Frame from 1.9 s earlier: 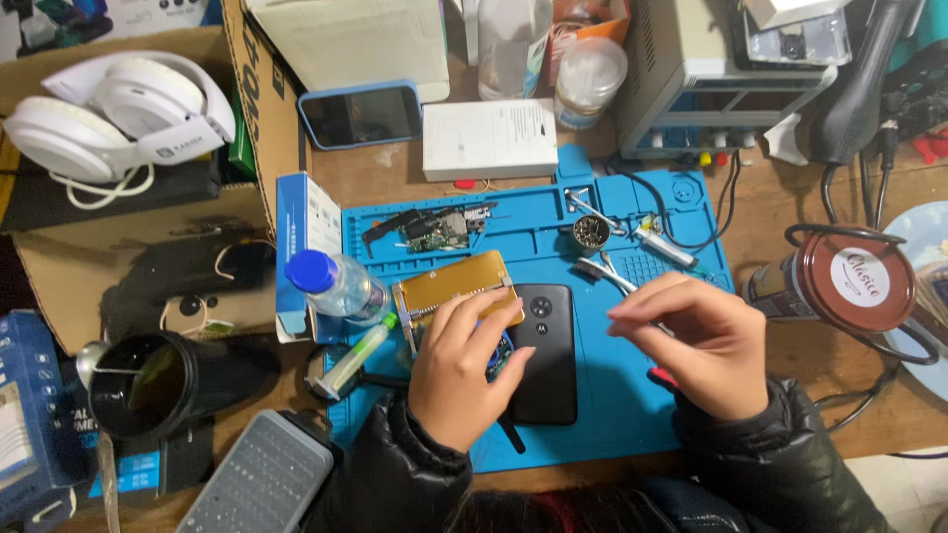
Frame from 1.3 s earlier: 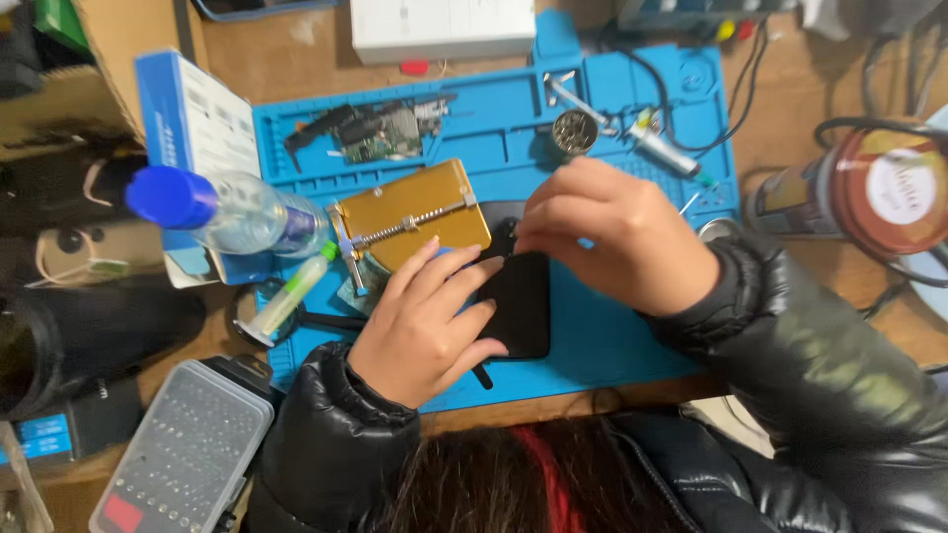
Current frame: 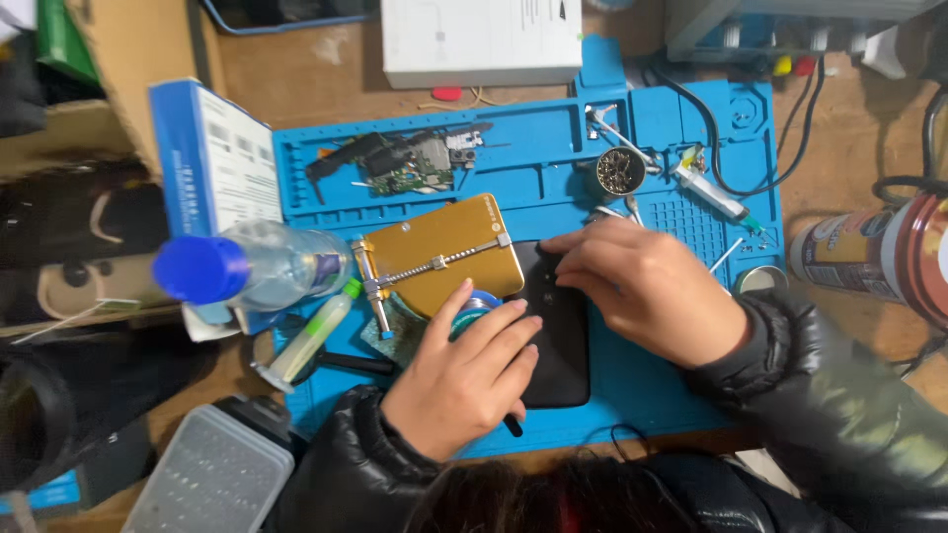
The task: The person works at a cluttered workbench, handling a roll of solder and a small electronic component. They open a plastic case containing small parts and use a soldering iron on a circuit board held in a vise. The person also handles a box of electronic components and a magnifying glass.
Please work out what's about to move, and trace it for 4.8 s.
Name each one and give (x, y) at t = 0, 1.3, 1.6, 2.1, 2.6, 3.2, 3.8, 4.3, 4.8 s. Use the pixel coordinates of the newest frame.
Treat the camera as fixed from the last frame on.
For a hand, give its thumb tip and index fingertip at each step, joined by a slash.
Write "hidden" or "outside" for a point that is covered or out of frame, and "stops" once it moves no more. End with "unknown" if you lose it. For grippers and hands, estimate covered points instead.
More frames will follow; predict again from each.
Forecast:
blue solder wire spool: (474, 312) (474, 312) (474, 312) (474, 312) (480, 331) (496, 368) (489, 378) (508, 370) (501, 373)
left hand: (537, 393)/(527, 352) (560, 463)/(556, 377) (546, 445)/(569, 397) outside/(566, 423) (484, 363)/(474, 308) (524, 414)/(473, 345) (492, 427)/(474, 339) (512, 393)/(497, 350) (502, 388)/(498, 380)
right hand: (568, 275)/(563, 277) (554, 318)/(546, 248) (560, 283)/(568, 263) (545, 350)/(533, 261) (551, 329)/(540, 268) (535, 398)/(500, 347) (522, 388)/(502, 356) (535, 383)/(516, 366) (896, 506)/outside

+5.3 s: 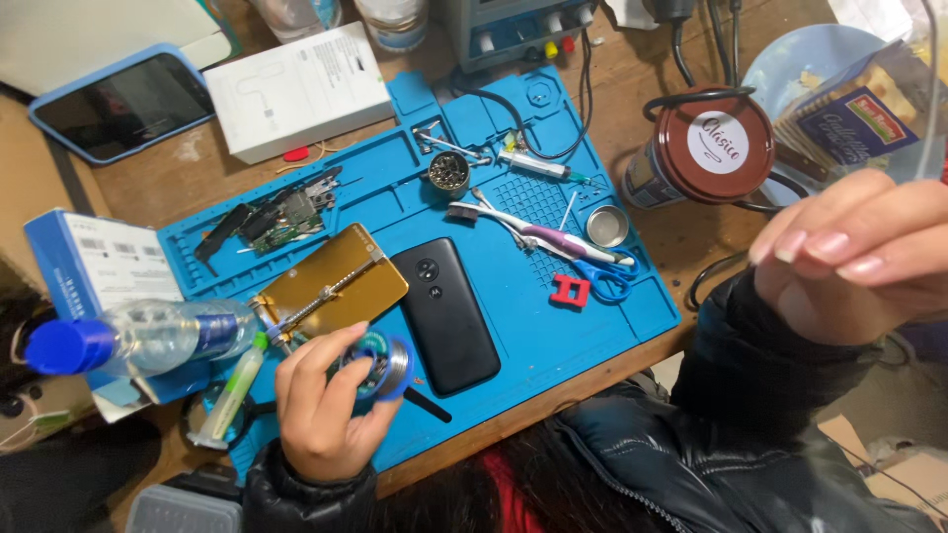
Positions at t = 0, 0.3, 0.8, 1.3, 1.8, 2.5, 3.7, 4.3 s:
blue solder wire spool: (376, 367) (369, 359) (379, 365) (370, 366) (371, 379) (374, 354) (421, 300) (421, 300)
red square magnetizer block: (569, 292) (569, 292) (564, 292) (456, 322) (378, 215) stops
clear plastic bottle with blue cap: (156, 335) (156, 335) (156, 335) (156, 335) (156, 335) (156, 335) (156, 335) (192, 47)
left hand: (397, 373)/(373, 366) (378, 366)/(364, 359) (374, 365)/(372, 360) (363, 381)/(360, 370) (356, 390)/(358, 381) (365, 367)/(330, 352) (362, 399)/(337, 369) (381, 407)/(369, 391)
right hand: (806, 264)/(851, 273) (617, 299)/(617, 291) (575, 311)/(589, 276) (467, 339)/(432, 324) (367, 196)/(390, 187) (388, 389)/(341, 375) (213, 386)/(127, 306) (152, 100)/(143, 18)

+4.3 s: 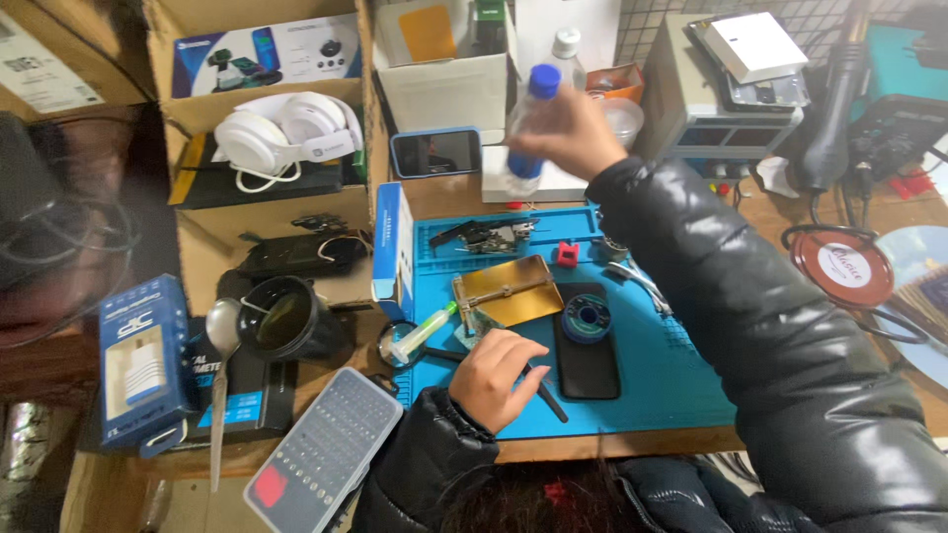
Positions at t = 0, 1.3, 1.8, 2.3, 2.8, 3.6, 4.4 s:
clear plastic bottle with blue cap: (532, 129) (560, 133) stops
small round brass tin: (617, 242) (617, 242) (617, 242) (617, 242) (617, 242) (607, 256) (558, 345)
left hand: (546, 371)/(546, 352) (551, 377)/(547, 351) (536, 413)/(530, 346) (537, 428)/(530, 354) (542, 383)/(532, 350) (517, 373)/(510, 356) (535, 342)/(539, 312)
right hand: (511, 144)/(525, 111) outside (758, 320)/(748, 308) (749, 345)/(728, 307) (754, 337)/(740, 333) (601, 252)/(602, 252) (581, 363)/(573, 355)

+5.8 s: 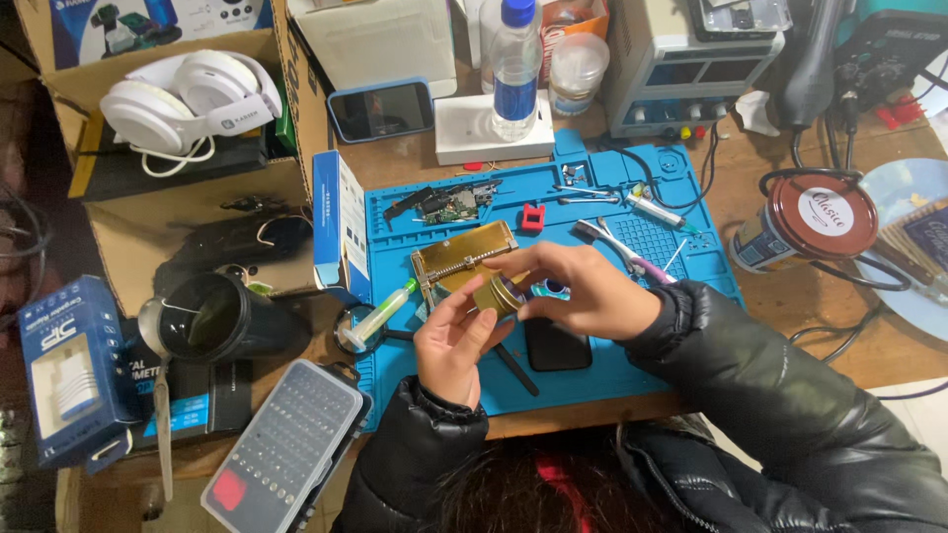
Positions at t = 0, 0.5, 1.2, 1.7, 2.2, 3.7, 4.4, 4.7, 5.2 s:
small round brass tin: (498, 296) (497, 317) (506, 331) (527, 359) (521, 335) (524, 339) (516, 332) (515, 321) (518, 345)
small round tin lid: (510, 289) hidden hidden hidden hidden hidden (526, 327) (532, 319) (523, 345)
left hand: (493, 311)/(480, 283) (507, 338)/(480, 307) (521, 342)/(496, 325) (539, 351)/(521, 349) (533, 344)/(510, 337) (538, 352)/(523, 332) (528, 358)/(501, 323) (502, 332)/(507, 300) (495, 330)/(535, 317)
right hand: (515, 313)/(493, 266) (514, 324)/(482, 304) (513, 319)/(492, 306) (517, 324)/(516, 347) (531, 297)/(482, 311) (542, 317)/(480, 309) (537, 284)/(497, 295) (496, 355)/(502, 280) (494, 390)/(507, 319)

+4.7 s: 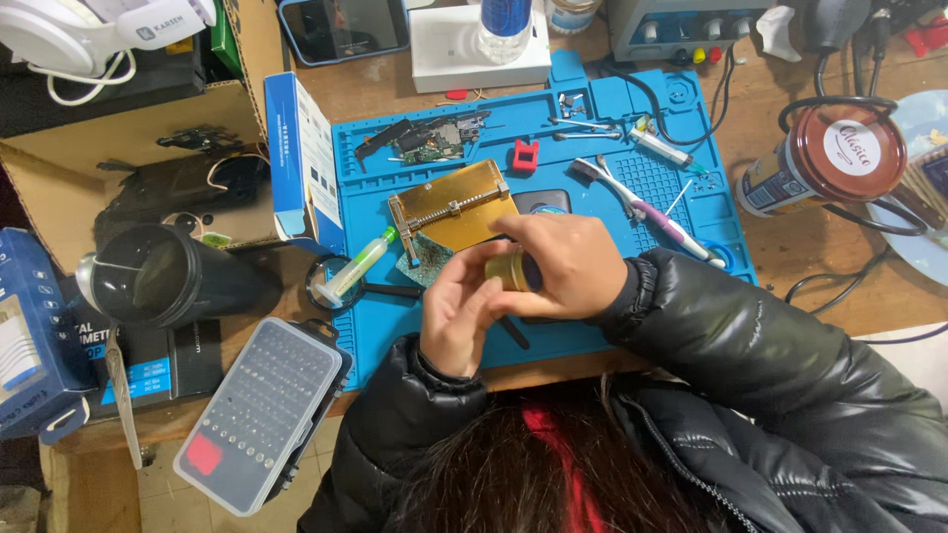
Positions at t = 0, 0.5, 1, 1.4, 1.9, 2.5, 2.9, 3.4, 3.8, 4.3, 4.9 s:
small round brass tin: (510, 272) (512, 299) (505, 305) (504, 281) (504, 240) (460, 97) (441, 36) stops
small round tin lid: (529, 271) (518, 299) (515, 280) (512, 262) (508, 235) (461, 91) (441, 29) stops
left hand: (495, 285)/(500, 249) (487, 282)/(530, 267) (468, 282)/(507, 261) (453, 302)/(504, 275) (489, 332)/(498, 234) (497, 359)/(532, 292) (465, 382)/(512, 312) (463, 375)/(515, 325) (465, 377)/(518, 329) (464, 380)/(517, 332) (474, 363)/(521, 347)
right hand: (488, 311)/(495, 227) (487, 348)/(501, 271) (504, 365)/(442, 248) (492, 386)/(451, 295) (497, 280)/(464, 216) (445, 41)/(433, 41) (440, 95)/(427, 111) (454, 88)/(440, 95) (466, 90)/(445, 95) (480, 87)/(448, 91) (477, 96)/(462, 97)

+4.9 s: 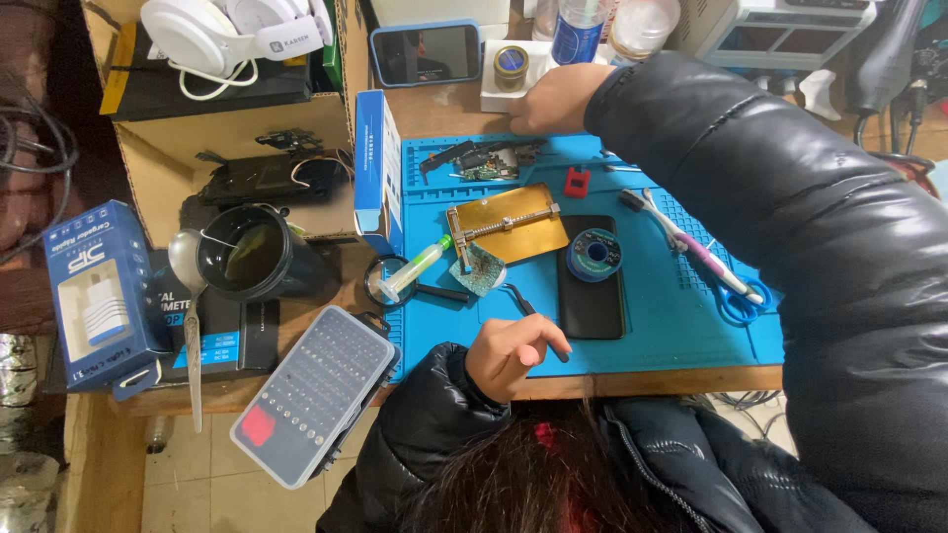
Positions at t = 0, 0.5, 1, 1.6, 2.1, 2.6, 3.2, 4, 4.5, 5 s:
left hand: (531, 355)/(568, 350) (540, 350)/(571, 347) (541, 341)/(575, 339) (544, 344)/(574, 335) (549, 343)/(577, 338) (553, 345)/(578, 340) (555, 354)/(583, 343) stops
right hand: (537, 123)/(524, 122) (576, 114)/(569, 118) (593, 121)/(593, 123) (608, 112)/(602, 119) (628, 110)/(613, 97) (686, 19)/(692, 42) (637, 86)/(653, 68) (588, 131)/(588, 114) (602, 132)/(616, 116) (598, 137)/(606, 115)

